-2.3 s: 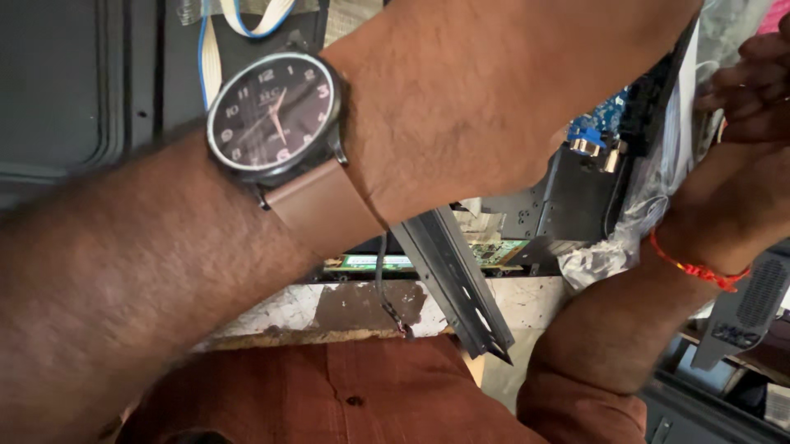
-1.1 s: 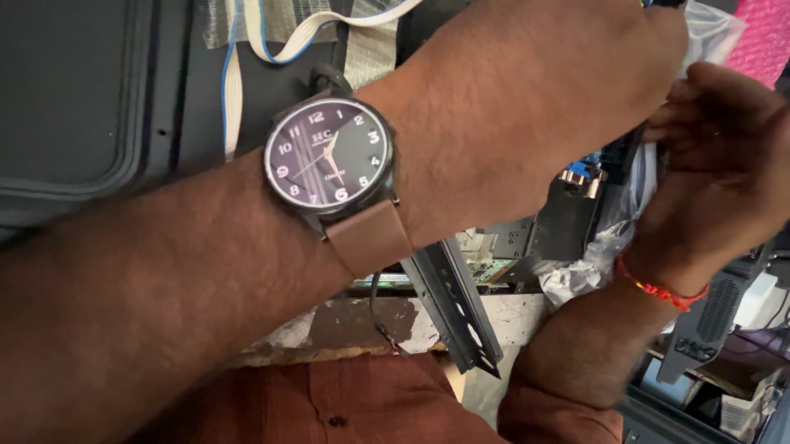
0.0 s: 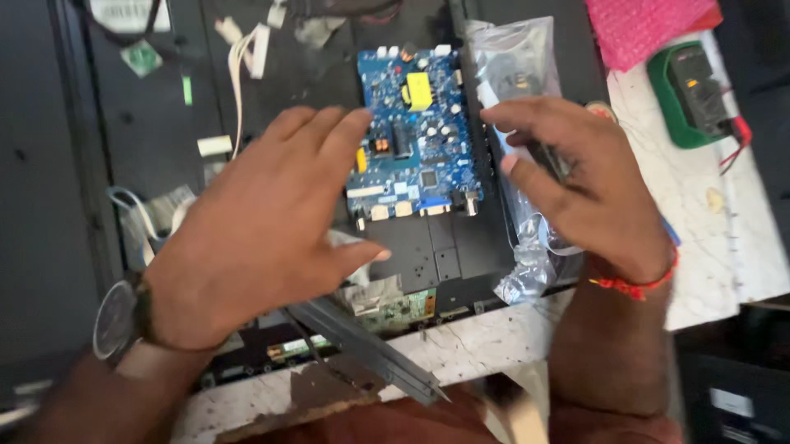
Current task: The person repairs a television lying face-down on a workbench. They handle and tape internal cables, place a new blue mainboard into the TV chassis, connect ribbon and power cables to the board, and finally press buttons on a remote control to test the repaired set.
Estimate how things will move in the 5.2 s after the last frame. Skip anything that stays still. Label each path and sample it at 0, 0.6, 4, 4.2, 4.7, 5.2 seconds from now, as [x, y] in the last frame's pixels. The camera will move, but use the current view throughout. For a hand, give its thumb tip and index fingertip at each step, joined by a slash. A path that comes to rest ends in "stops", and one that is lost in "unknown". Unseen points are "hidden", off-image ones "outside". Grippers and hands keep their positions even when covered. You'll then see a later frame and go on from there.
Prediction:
blue mainboard: [413, 136] [413, 136] [396, 126] stops
black plastic side port bracket: [476, 117] [469, 114] hidden hidden hidden [458, 120]
left hand: [379, 250]/[365, 108] [349, 240]/[335, 129] outside outside unknown
right hand: [506, 164]/[487, 115] [489, 201]/[477, 156] unknown

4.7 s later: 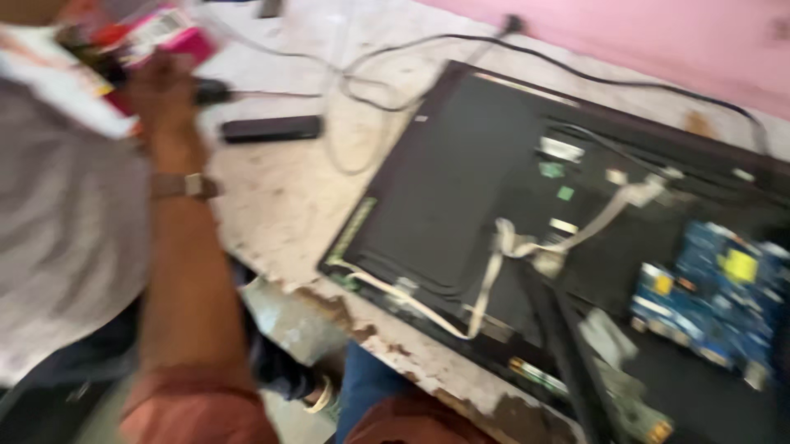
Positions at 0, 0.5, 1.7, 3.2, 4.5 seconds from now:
long screwdriver with orange handle: hidden hidden hidden [580, 177] outside
left hand: [188, 22]/[173, 20] [371, 235]/[372, 233] [276, 262]/[282, 267] [353, 281]/[354, 266] [607, 297]/[626, 298]

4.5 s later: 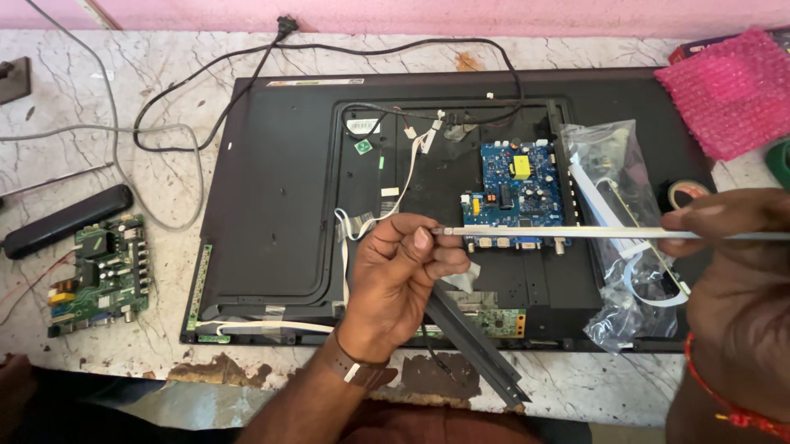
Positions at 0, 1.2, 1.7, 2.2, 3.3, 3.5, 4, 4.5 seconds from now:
long screwdriver with orange handle: [654, 233] [770, 245] [748, 183] [732, 171] [718, 166] [711, 168] [714, 175] [763, 161]
small screw: [438, 231] [591, 249] [608, 227] [617, 214] [626, 208] [618, 212] [610, 219] [620, 217]
left hand: [419, 232]/[433, 226] [576, 251]/[578, 243] [533, 269]/[537, 242] [529, 258]/[531, 245] [531, 260]/[535, 246] stops
right hand: [717, 255]/[685, 236] outside outside/[754, 164] [755, 127]/[714, 142] [731, 131]/[698, 143] [732, 142]/[701, 150] [703, 167]/[688, 158] [683, 175]/[694, 154]

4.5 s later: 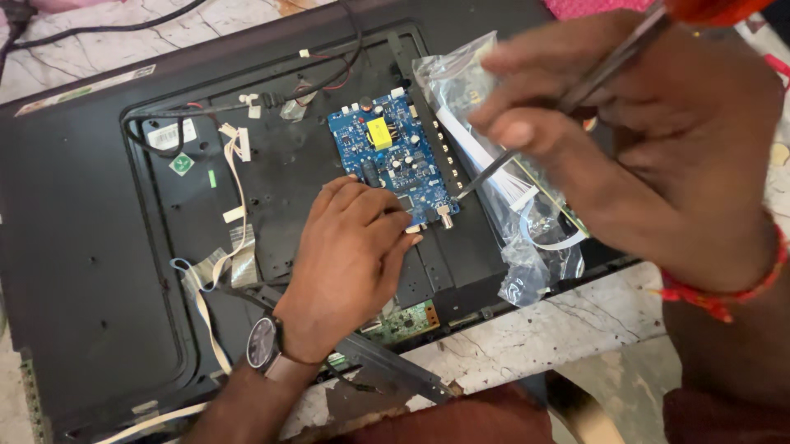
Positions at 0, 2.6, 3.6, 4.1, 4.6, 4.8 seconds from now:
long screwdriver with orange handle: [592, 84] hidden [529, 64] [516, 99] [504, 132] [509, 153]
blue mainboard: [388, 162] [360, 168] stops
left hand: [411, 240]/[409, 223] [484, 191]/[507, 128] [476, 179]/[480, 157] [44, 238]/[32, 219] [83, 252]/[72, 252] [87, 273]/[80, 278]

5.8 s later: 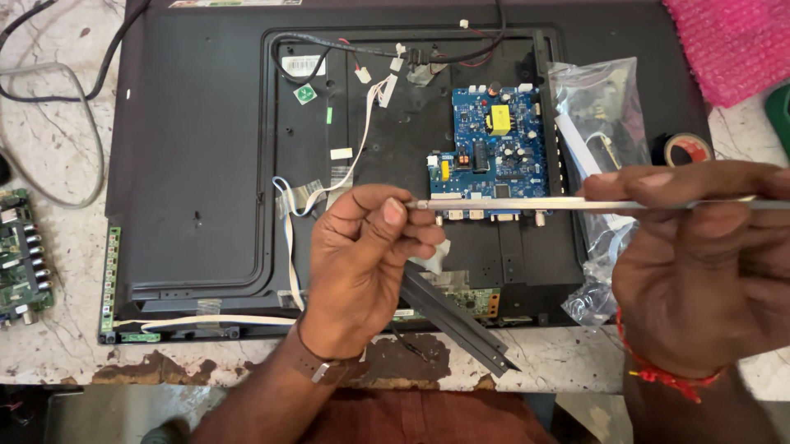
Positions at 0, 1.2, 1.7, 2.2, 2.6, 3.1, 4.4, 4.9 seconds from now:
long screwdriver with orange handle: [630, 203] [647, 90] [624, 90] [609, 93] [580, 92] [580, 96] [602, 96] [594, 143]
small screw: [412, 205] [480, 188] [476, 189] [477, 184] [470, 192] hidden hidden hidden
left hand: [387, 205]/[405, 198] [472, 165]/[466, 195] [465, 172]/[458, 200] [467, 174]/[460, 198] [502, 193]/[487, 172] [503, 190]/[500, 165] [476, 195]/[498, 176] [189, 185]/[183, 165]
right hand: [737, 216]/[732, 189] [633, 108]/[662, 80] [599, 94]/[633, 68] [583, 97]/[613, 75] [534, 112]/[581, 92] [520, 118]/[546, 113] [515, 139]/[515, 145] [599, 122]/[595, 107]

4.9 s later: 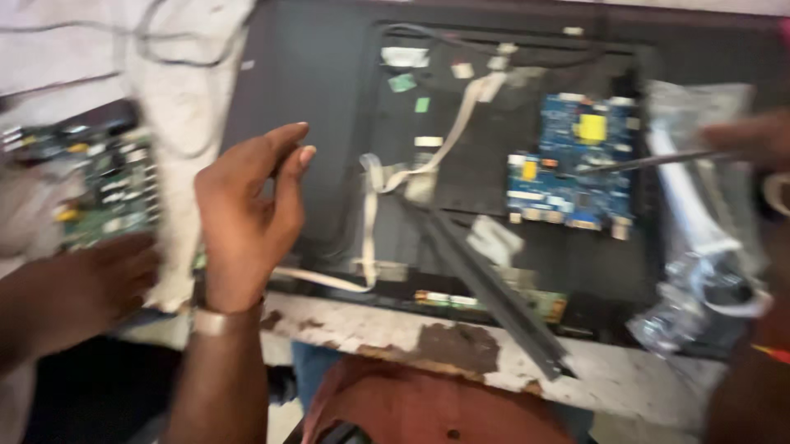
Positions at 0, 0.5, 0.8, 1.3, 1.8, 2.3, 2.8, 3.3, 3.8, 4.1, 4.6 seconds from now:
long screwdriver with orange handle: [704, 157] [786, 133] outside outside outside outside [736, 218] [709, 222] [692, 225] [690, 227] outside
small screw: hidden hidden hidden hidden hidden hidden [491, 195] [484, 181] [486, 166] [489, 162] [588, 95]
left hand: [305, 145]/[303, 128] [289, 180]/[286, 176] [282, 172]/[276, 179] [280, 191]/[272, 198] [269, 217]/[272, 210] [400, 224]/[399, 218] [464, 181]/[481, 177] [462, 172]/[482, 175] [464, 164]/[487, 163] [471, 165]/[492, 158] [485, 217]/[495, 177]
right hand: [714, 136]/[711, 122] outside outside outside outside outside outside [782, 227]/[764, 209] [773, 240]/[780, 205] [770, 243]/[772, 209] outside

